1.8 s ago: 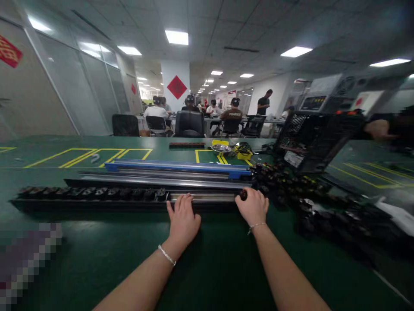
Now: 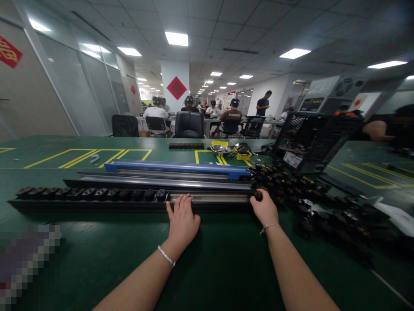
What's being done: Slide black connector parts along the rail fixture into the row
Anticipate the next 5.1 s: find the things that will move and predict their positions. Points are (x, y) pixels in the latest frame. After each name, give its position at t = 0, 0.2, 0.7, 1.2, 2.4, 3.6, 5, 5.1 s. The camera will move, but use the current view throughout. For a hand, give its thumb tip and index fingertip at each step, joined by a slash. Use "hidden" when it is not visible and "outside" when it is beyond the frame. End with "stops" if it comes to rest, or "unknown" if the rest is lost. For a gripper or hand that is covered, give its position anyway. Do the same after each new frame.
black connector part: (258, 196) (259, 195) (264, 195) (287, 199) hidden hidden hidden hidden
black connector part: (160, 195) (160, 195) (160, 195) (160, 195) (163, 192) (174, 194) (182, 194) (182, 194)
left hand: (192, 215)/(193, 198) (192, 215)/(192, 198) (192, 214)/(192, 198) (192, 214)/(193, 198) (177, 200)/(170, 191) (183, 201)/(182, 197) (186, 203)/(188, 198) (187, 203)/(188, 199)
right hand: (253, 197)/(256, 191) (254, 197)/(257, 190) (259, 196)/(262, 190) (278, 198)/(283, 195) (247, 195)/(244, 188) stops

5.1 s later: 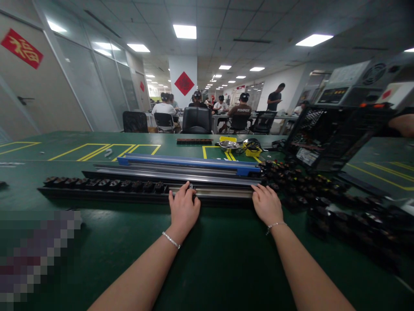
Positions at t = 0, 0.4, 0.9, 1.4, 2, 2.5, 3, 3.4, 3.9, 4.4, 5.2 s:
black connector part: (191, 188) (193, 189) (194, 189) (197, 190) (201, 190) (206, 190) (207, 190) (211, 191) (218, 191) (227, 192) (231, 192)
left hand: (195, 198)/(196, 193) (196, 200)/(198, 194) (195, 200)/(195, 188) (197, 199)/(192, 187) (195, 202)/(195, 189) (198, 205)/(200, 190) stops
right hand: (256, 193)/(252, 186) (257, 194)/(252, 187) (258, 194)/(252, 187) (257, 194)/(252, 187) (239, 197)/(234, 188) (220, 205)/(212, 196) (221, 206)/(211, 195) (226, 205)/(214, 196) (234, 205)/(222, 196) (243, 204)/(229, 196) (249, 205)/(234, 196)

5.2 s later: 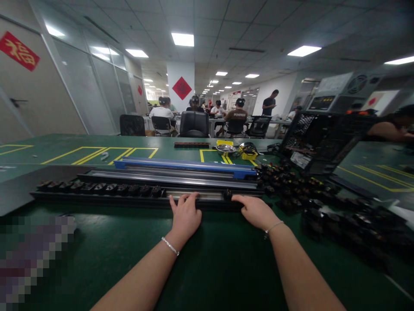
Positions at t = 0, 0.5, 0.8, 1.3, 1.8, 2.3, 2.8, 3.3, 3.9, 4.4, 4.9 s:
black connector part: (228, 195) (231, 195) (233, 195) (238, 196) (247, 196) (252, 196) (254, 195) (256, 195) (257, 195) (261, 196) (262, 195)
right hand: (246, 208)/(231, 199) (250, 209)/(235, 199) (252, 209)/(235, 200) (258, 210)/(241, 200) (266, 211)/(250, 201) (248, 193)/(251, 185) (249, 193)/(250, 188) (250, 194)/(254, 187) (251, 194)/(255, 186) (255, 194)/(258, 187) (256, 194)/(259, 187)

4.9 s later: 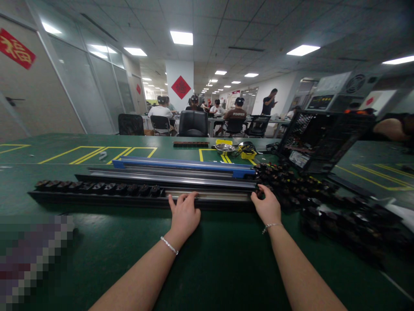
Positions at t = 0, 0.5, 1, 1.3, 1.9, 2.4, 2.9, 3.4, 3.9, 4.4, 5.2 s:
black connector part: (261, 194) (265, 194) (265, 194) (266, 195) (270, 195) (273, 195) (288, 198) hidden hidden hidden hidden
left hand: (194, 209)/(198, 194) (194, 208)/(198, 194) (194, 209)/(198, 194) (194, 208)/(198, 195) (194, 208)/(198, 194) (194, 209)/(198, 194) (194, 209)/(198, 195) (194, 209)/(198, 194) (194, 209)/(198, 195) (193, 209)/(198, 195) (183, 199)/(179, 187)
right hand: (254, 193)/(257, 186) (258, 193)/(261, 185) (260, 193)/(262, 186) (260, 193)/(263, 186) (263, 194)/(265, 187) (266, 194)/(269, 188) (281, 197)/(283, 194) (280, 204)/(278, 203) (279, 202)/(273, 195) (274, 198)/(276, 187) (277, 202)/(273, 196)

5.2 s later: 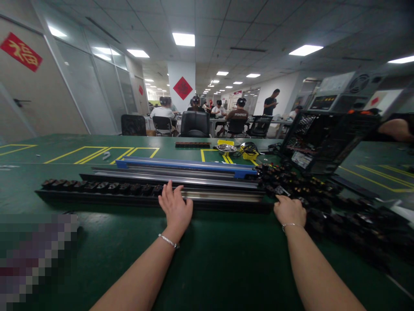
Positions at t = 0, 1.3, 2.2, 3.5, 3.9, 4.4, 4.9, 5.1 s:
black connector part: (158, 189) (166, 189) (168, 189) (177, 190) (180, 191) (183, 191) (188, 192) (188, 192)
left hand: (185, 199)/(181, 187) (177, 195)/(173, 188) (178, 195)/(174, 188) (184, 196)/(182, 191) (186, 197)/(186, 192) (186, 196)/(184, 185) stops
right hand: (279, 202)/(275, 196) (258, 196)/(253, 191) stops

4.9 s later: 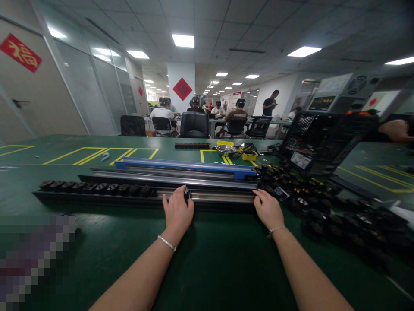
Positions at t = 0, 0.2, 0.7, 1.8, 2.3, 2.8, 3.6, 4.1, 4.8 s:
black connector part: (187, 194) (188, 194) (189, 194) (195, 193) (201, 194) (205, 194) (206, 195) (209, 195) (213, 196)
left hand: (188, 199)/(185, 186) (188, 199)/(185, 186) (189, 200)/(186, 187) (191, 203)/(190, 190) (193, 204)/(196, 194) (197, 207)/(202, 195) (196, 208)/(202, 198) stops
right hand: (258, 197)/(252, 191) (257, 197)/(252, 191) (257, 197)/(252, 191) (257, 197)/(252, 191) (226, 204)/(220, 195) (216, 211)/(208, 200) (220, 209)/(210, 200) (223, 210)/(212, 200) (228, 209)/(217, 200)

